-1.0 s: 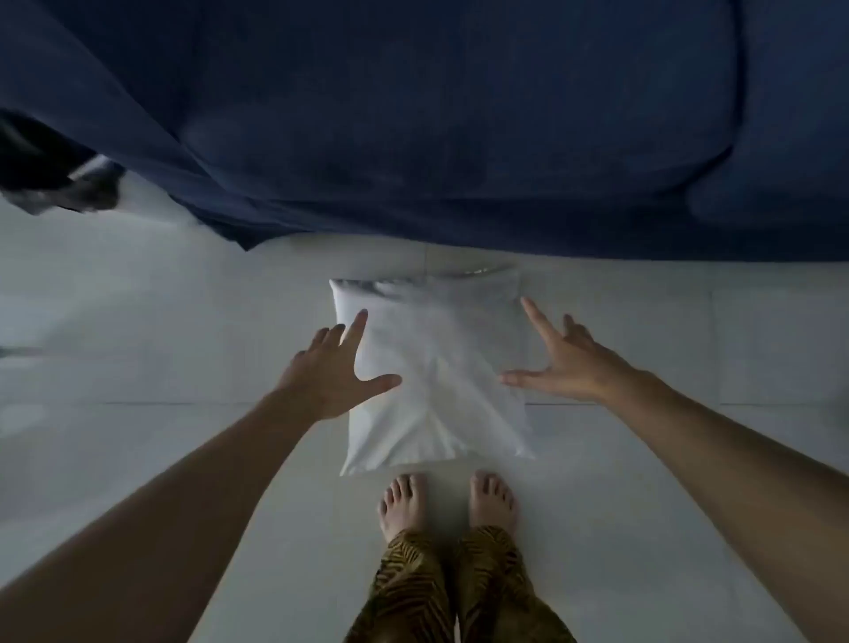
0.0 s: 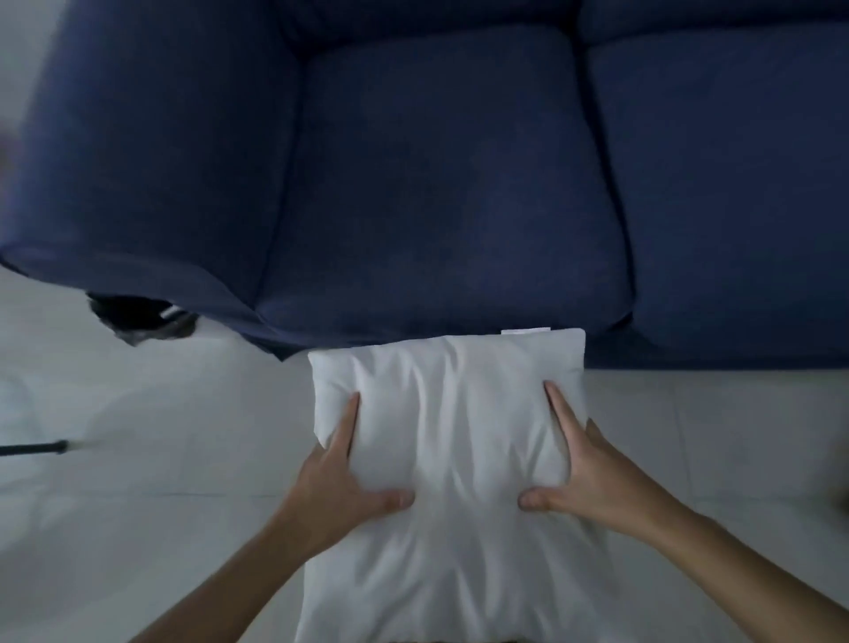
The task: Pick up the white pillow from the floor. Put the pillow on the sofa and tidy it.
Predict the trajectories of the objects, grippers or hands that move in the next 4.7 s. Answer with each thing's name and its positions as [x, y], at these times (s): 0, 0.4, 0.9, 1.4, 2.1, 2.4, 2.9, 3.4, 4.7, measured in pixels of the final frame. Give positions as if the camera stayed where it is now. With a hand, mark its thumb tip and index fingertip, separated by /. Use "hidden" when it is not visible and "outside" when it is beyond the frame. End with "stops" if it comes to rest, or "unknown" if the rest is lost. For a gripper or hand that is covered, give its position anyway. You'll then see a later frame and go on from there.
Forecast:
white square pillow: [454, 493] [530, 195] outside outside outside outside outside outside outside
left hand: [419, 498]/[352, 388] [435, 209]/[306, 1] outside outside outside outside outside outside outside
right hand: [512, 509]/[553, 377] [656, 217]/outside outside outside outside outside outside outside outside

